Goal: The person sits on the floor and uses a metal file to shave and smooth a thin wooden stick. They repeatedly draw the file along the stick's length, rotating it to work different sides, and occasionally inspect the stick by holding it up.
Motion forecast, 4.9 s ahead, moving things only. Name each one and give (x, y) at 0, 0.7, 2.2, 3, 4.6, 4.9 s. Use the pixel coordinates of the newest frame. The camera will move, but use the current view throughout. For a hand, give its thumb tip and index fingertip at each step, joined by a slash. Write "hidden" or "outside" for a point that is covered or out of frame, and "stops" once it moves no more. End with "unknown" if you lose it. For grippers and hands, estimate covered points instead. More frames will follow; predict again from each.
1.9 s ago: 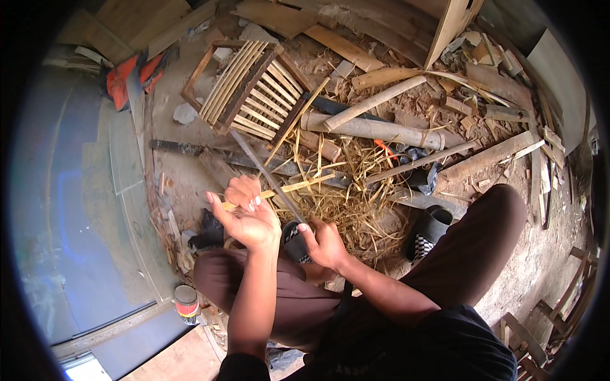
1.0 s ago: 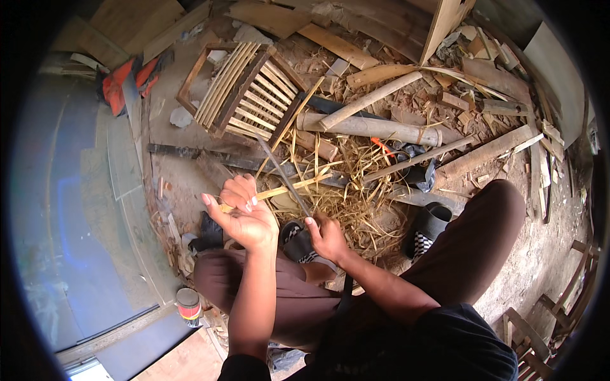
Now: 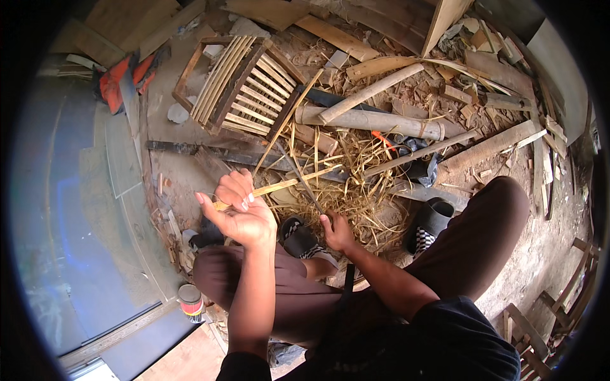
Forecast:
thin bamboo stick: (284, 184) (284, 183) (280, 183) (277, 187) (209, 171) (223, 149)
long metal blade with wooden handle: (307, 188) (327, 182) (306, 177) (309, 186) (421, 129) (462, 63)
left hand: (195, 196)/(236, 214) (193, 189)/(234, 208) (200, 186)/(241, 211) (199, 192)/(234, 216) (123, 230)/(145, 228) (130, 215)/(146, 221)
right hand: (322, 212)/(325, 220) (334, 203)/(335, 221) (319, 201)/(318, 215) (322, 209)/(325, 222) (389, 152)/(388, 177) (424, 94)/(427, 112)

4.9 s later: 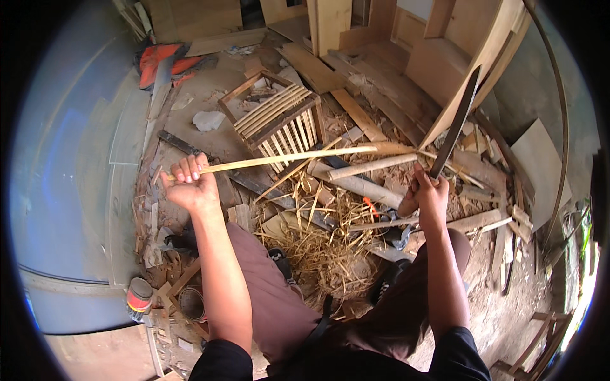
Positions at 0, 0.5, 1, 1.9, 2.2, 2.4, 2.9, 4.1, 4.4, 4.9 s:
thin bamboo stick: (272, 159) (304, 166) (311, 159) (290, 140) (284, 141) (239, 134) (276, 143) (392, 169) (377, 198) (381, 190)
long metal blade with wooden handle: (446, 150) (444, 150) (449, 157) (428, 163) (430, 157) (440, 158) (407, 161) (425, 167) (433, 167) (424, 181)
left hand: (161, 169)/(181, 180) (174, 162)/(188, 180) (209, 156)/(235, 142) (263, 133)/(263, 118) (251, 132)/(252, 119) (229, 133)/(229, 121) (255, 129)/(254, 129) (360, 192)/(365, 181) (358, 200)/(361, 188) (325, 207)/(334, 208)
right hand: (419, 166)/(417, 178) (422, 165)/(418, 174) (419, 172)/(418, 170) (403, 179)/(401, 180) (402, 178)/(400, 175) (410, 174)/(409, 167) (386, 189)/(385, 187) (410, 164)/(405, 157) (421, 162)/(417, 162) (434, 169)/(432, 169)

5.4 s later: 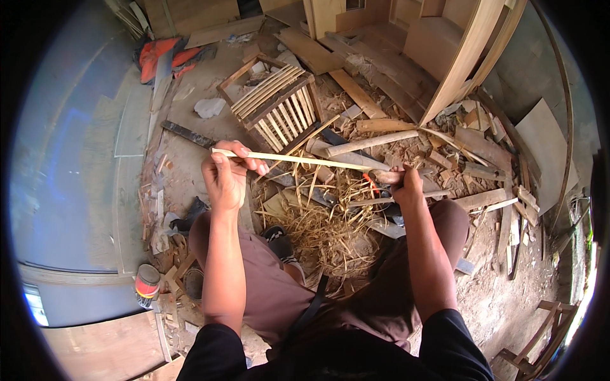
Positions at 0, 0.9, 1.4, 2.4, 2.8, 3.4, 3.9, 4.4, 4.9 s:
thin bamboo stick: (300, 159) (298, 180) (293, 180) (274, 177) (280, 175) (285, 168) (273, 172) (281, 179) (282, 178)
long metal blade with wooden handle: (393, 176) (395, 169) (307, 202) (297, 211) (302, 207) (334, 222) (326, 225) (294, 211) (311, 218)
left hand: (216, 155)/(245, 158) (290, 165)/(289, 166) (279, 172)/(279, 169) (247, 165)/(245, 169) (249, 162)/(250, 166) (257, 152)/(255, 159) (250, 149)/(253, 148) (249, 167)/(257, 167) (251, 168)/(257, 171)
right hand: (404, 162)/(401, 163) (391, 161)/(387, 166) (314, 221)/(312, 203) (306, 230)/(304, 216) (313, 232)/(313, 217) (328, 236)/(330, 226) (329, 235)/(330, 228) (309, 237)/(307, 221) (318, 235)/(317, 225)

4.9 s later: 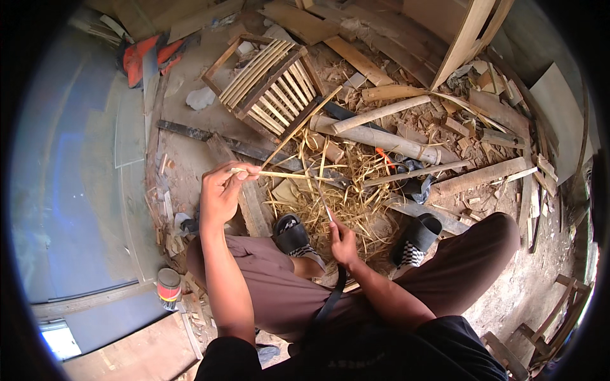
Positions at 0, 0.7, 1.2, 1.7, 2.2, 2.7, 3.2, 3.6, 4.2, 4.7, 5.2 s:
long metal blade with wooden handle: (324, 205) (345, 211) (314, 196) (338, 207) (343, 206) (278, 177) (308, 194) (297, 183) (334, 198) (334, 201) (335, 204)
left hand: (246, 169)/(254, 170) (252, 165)/(260, 165) (262, 176)/(265, 173) (255, 177)/(258, 176) (247, 173)/(251, 172) (262, 182)/(262, 181) (265, 181)/(265, 181) (264, 179)/(265, 178) (257, 171)/(260, 171) (247, 175)/(251, 176) (194, 195)/(252, 188)
right hand: (333, 223)/(331, 211) (347, 222)/(347, 216) (325, 216)/(322, 203) (338, 217)/(336, 206) (341, 216)/(342, 206) (303, 216)/(298, 196) (317, 216)/(314, 202) (315, 214)/(311, 199) (333, 213)/(332, 203) (337, 213)/(337, 210) (338, 213)/(341, 219)

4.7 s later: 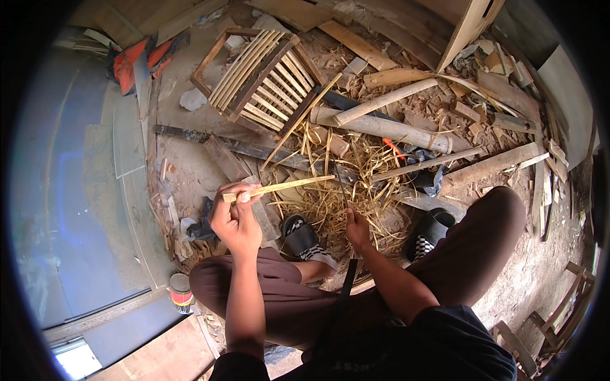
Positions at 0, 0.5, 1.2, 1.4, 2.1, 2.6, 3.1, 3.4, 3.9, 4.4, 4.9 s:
thin bamboo stick: (280, 186) (283, 184) (283, 182) (284, 177) (284, 176) (289, 178) (290, 176) (289, 177) (295, 179) (307, 182) (311, 180)
long metal blade with wooden handle: (344, 196) (346, 198) (336, 178) (345, 182) (341, 188) (333, 180) (345, 195) (314, 181) (322, 185) (327, 181) (338, 187)
left hand: (245, 188)/(250, 187) (189, 217)/(251, 202) (213, 175)/(242, 205) (217, 168)/(242, 200) (217, 167)/(248, 198) (222, 168)/(252, 201) (204, 216)/(258, 201) (206, 206)/(259, 202) (206, 204)/(257, 200) (219, 206)/(269, 204) (224, 209)/(275, 207)
right hand: (348, 208)/(348, 204) (349, 208)/(352, 213) (341, 196)/(338, 210) (347, 199)/(342, 215) (343, 202)/(337, 217) (337, 200)/(333, 217) (346, 207)/(346, 225) (322, 197)/(322, 211) (328, 204)/(326, 215) (335, 200)/(332, 212) (342, 208)/(339, 220)

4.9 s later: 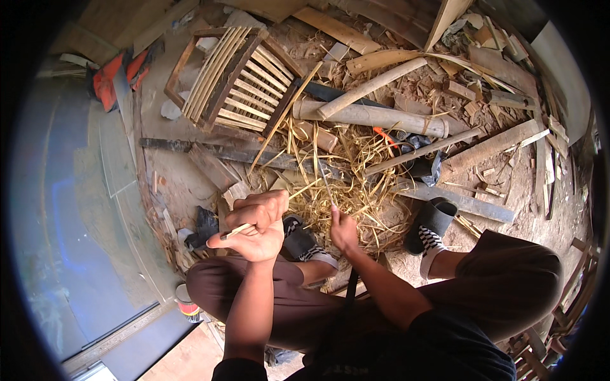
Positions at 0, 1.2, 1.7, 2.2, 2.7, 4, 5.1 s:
thin bamboo stick: (288, 197) (270, 198) (268, 195) (267, 191) (258, 194) (243, 142) (194, 76)
long metal blade with wooden handle: (327, 186) (339, 202) (337, 197) (326, 200) (338, 197) (470, 86) (403, 120)
left hand: (199, 245)/(254, 230) (182, 234)/(235, 224) (180, 229)/(233, 219) (181, 227)/(231, 215) (178, 225)/(228, 213) (135, 219)/(151, 212) (300, 109)/(301, 87)
right hand: (333, 208)/(332, 219) (333, 218)/(332, 231) (342, 213)/(342, 230) (330, 216)/(328, 235) (340, 217)/(340, 234) (455, 103)/(436, 108) (372, 130)/(360, 131)

